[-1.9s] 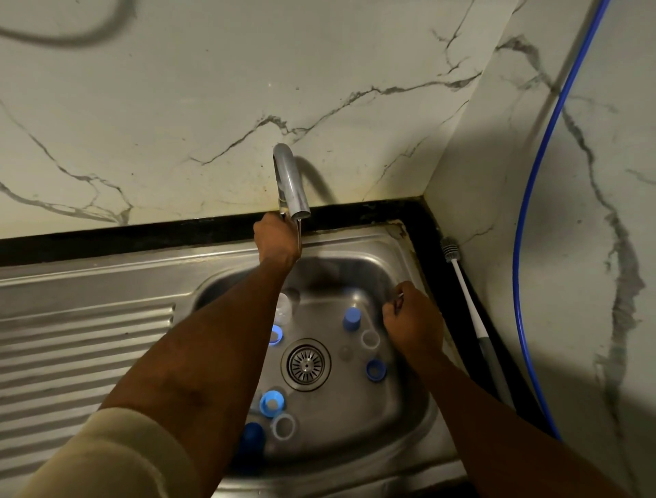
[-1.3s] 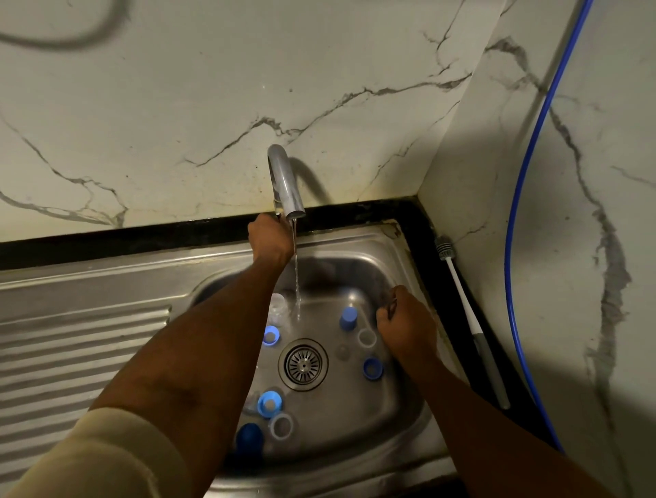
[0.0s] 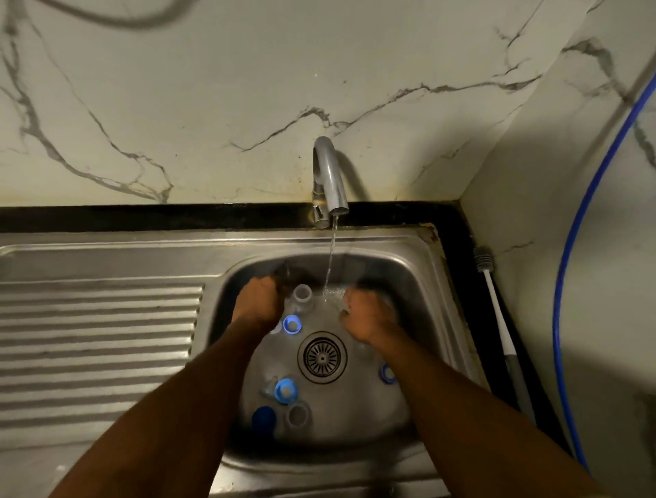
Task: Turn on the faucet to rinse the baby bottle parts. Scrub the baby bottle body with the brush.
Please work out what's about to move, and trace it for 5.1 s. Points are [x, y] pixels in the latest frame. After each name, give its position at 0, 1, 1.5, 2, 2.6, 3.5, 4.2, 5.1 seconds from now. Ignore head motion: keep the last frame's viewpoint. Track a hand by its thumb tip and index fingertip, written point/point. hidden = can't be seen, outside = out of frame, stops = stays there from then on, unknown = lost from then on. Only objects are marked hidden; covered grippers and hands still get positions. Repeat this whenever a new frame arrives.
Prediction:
clear baby bottle body: [302, 298] [325, 291] [340, 274] [335, 280] [328, 292] [333, 291] [318, 259] [324, 247]
grey and white bottle brush: [505, 337] [505, 337] [505, 337] [505, 337] [505, 337] [490, 320] [398, 354] [377, 327]
left hand: [279, 287]/[281, 292] [303, 314]/[307, 318] [311, 320]/[300, 306] [344, 280]/[329, 259] [341, 279]/[330, 268] [331, 263]/[328, 277] [313, 239]/[329, 247] [329, 224]/[335, 226]
right hand: [341, 311]/[344, 302] [314, 301]/[320, 281] [320, 284]/[333, 269] [332, 264]/[321, 284] [340, 313]/[334, 315] [494, 333]/[493, 334] [395, 355]/[370, 357] [385, 329]/[370, 337]

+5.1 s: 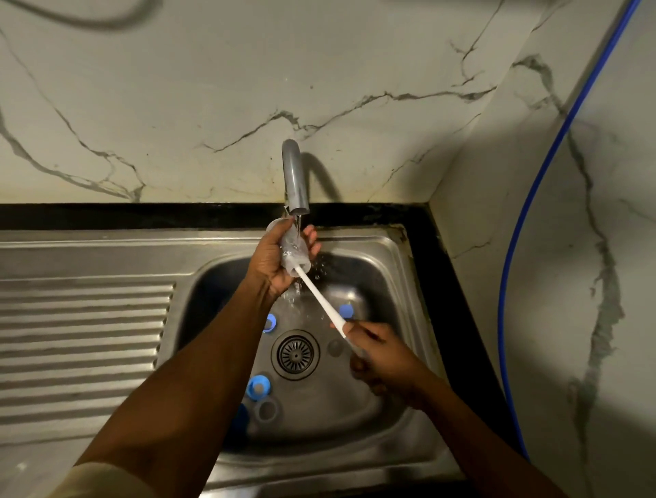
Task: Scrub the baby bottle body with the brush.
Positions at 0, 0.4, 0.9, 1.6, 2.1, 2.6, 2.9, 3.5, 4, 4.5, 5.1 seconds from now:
clear baby bottle body: [291, 246] [279, 245] [278, 244] [285, 244] [282, 244] [278, 243] [270, 232] [269, 231] [282, 230] [289, 225] [277, 231]
grey and white bottle brush: [339, 322] [334, 324] [332, 323] [344, 308] [342, 312] [340, 318] [333, 318] [336, 319] [340, 316] [341, 307] [342, 322]
left hand: [297, 224]/[304, 226] [289, 222]/[293, 224] [288, 223]/[291, 227] [294, 225]/[294, 229] [295, 228]/[290, 229] [296, 233]/[288, 232] [280, 218]/[282, 219] [276, 209]/[283, 210] [290, 216]/[293, 217] [289, 217]/[285, 219] [288, 217]/[288, 223]
right hand: [347, 325]/[333, 332] [343, 324]/[326, 328] [339, 321]/[325, 324] [347, 310]/[340, 312] [347, 314]/[339, 318] [345, 317]/[335, 324] [340, 313]/[324, 322] [343, 314]/[323, 323] [347, 313]/[329, 319] [347, 304]/[332, 311] [352, 319]/[330, 322]

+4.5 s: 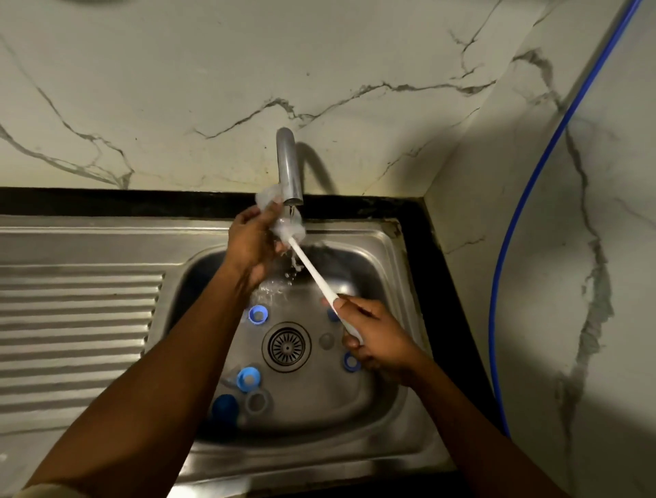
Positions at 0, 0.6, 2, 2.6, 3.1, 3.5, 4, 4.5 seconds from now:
clear baby bottle body: [282, 216] [270, 222] [277, 214] [277, 216] [279, 232] [280, 232] [272, 243] [276, 264]
grey and white bottle brush: [333, 300] [334, 314] [346, 309] [349, 327] [364, 303] [364, 283] [363, 318] [331, 313]
left hand: [282, 207]/[279, 210] [281, 207]/[281, 214] [282, 198]/[293, 206] [285, 195]/[297, 198] [287, 215]/[251, 202] [287, 261]/[280, 214] [289, 249]/[281, 238] [289, 252]/[277, 244]
right hand: [340, 297]/[325, 304] [344, 312]/[322, 315] [355, 307]/[340, 305] [344, 309]/[323, 306] [352, 301]/[344, 288] [358, 279]/[346, 276] [342, 289]/[326, 296] [313, 283]/[297, 285]

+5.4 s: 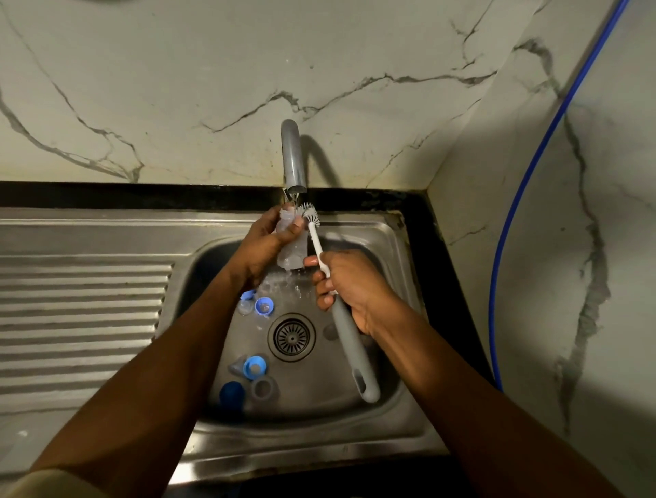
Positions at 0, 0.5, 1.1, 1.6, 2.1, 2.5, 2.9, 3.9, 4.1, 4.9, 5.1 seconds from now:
clear baby bottle body: [292, 240] [289, 255] [291, 241] [278, 229] [289, 231] [291, 230] [280, 227] [288, 232] [298, 236] [283, 228] [290, 227]
grey and white bottle brush: [336, 300] [340, 297] [329, 298] [321, 311] [321, 298] [323, 293] [322, 314] [326, 315] [337, 280] [328, 310] [328, 299]
left hand: [301, 223]/[303, 214] [302, 258]/[297, 231] [307, 252]/[287, 227] [304, 241]/[279, 221] [301, 244]/[291, 222] [305, 241]/[286, 223] [302, 237]/[282, 219] [300, 244]/[291, 214] [304, 238]/[302, 216] [277, 200]/[299, 208] [277, 206]/[300, 213]
right hand: [319, 267]/[303, 264] [319, 271]/[311, 268] [313, 268]/[300, 263] [305, 275]/[288, 270] [304, 266]/[291, 262] [307, 262]/[294, 257] [303, 275]/[287, 275] [306, 271]/[290, 270] [319, 247]/[304, 246] [311, 258]/[301, 272] [317, 253]/[304, 266]

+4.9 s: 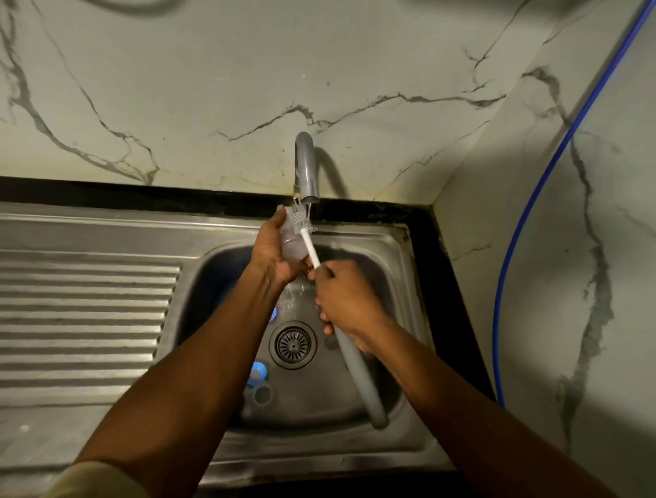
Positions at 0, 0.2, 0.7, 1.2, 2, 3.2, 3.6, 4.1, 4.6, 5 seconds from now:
clear baby bottle body: [293, 236] [299, 236] [290, 229] [300, 232] [297, 236] [290, 234] [287, 234] [299, 231] [308, 228] [293, 231]
grey and white bottle brush: [334, 318] [335, 308] [345, 329] [348, 313] [352, 316] [328, 333] [332, 339] [331, 317] [340, 306] [332, 316]
left hand: [289, 209]/[310, 217] [288, 214]/[310, 222] [290, 205]/[306, 216] [301, 199]/[320, 211] [298, 207]/[314, 216] [271, 210]/[306, 224] [302, 208]/[313, 221] [303, 207]/[317, 214] [298, 207]/[317, 213] [294, 219]/[307, 226]
right hand: [321, 267]/[309, 280] [327, 262]/[312, 274] [328, 277]/[315, 294] [337, 268]/[322, 280] [340, 271]/[326, 285] [317, 278]/[307, 292] [320, 283]/[314, 297] [320, 265]/[314, 278] [330, 262]/[321, 279] [321, 269]/[316, 277]

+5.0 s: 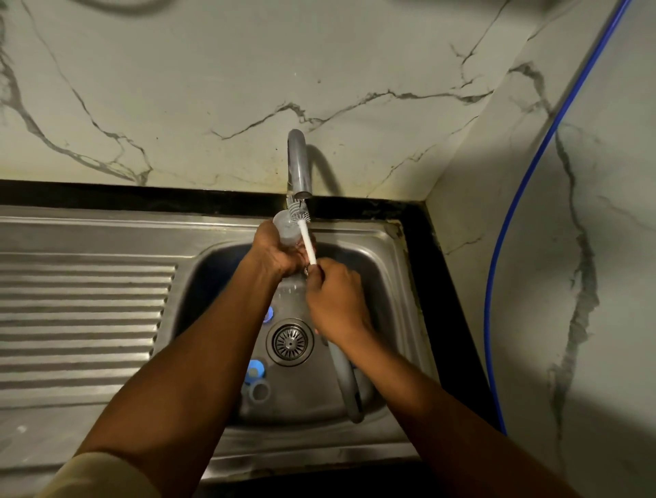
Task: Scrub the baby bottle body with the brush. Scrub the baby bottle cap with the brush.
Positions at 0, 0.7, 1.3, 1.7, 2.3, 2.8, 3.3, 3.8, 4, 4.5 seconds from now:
clear baby bottle body: [287, 228] [293, 306] [240, 326] [290, 324] [308, 289] [296, 290] [288, 324] [224, 308] [223, 308] [216, 307]
grey and white bottle brush: [327, 310] [341, 332] [340, 330] [345, 329] [346, 330] [350, 335] [339, 338] [340, 336] [341, 337] [344, 340]
left hand: [287, 217]/[300, 223] [307, 312]/[285, 325] [269, 318]/[261, 333] [307, 326]/[287, 331] [315, 304]/[294, 298] [322, 293]/[308, 303] [293, 334]/[268, 320] [248, 302]/[224, 322] [247, 301]/[218, 321] [248, 311]/[242, 306]
right hand: [315, 264]/[310, 273] [333, 293]/[326, 307] [331, 297]/[325, 307] [339, 294]/[329, 299] [340, 295]/[332, 304] [341, 301]/[333, 303] [330, 303]/[321, 306] [330, 301]/[321, 302] [330, 302]/[321, 304] [333, 306]/[324, 307]

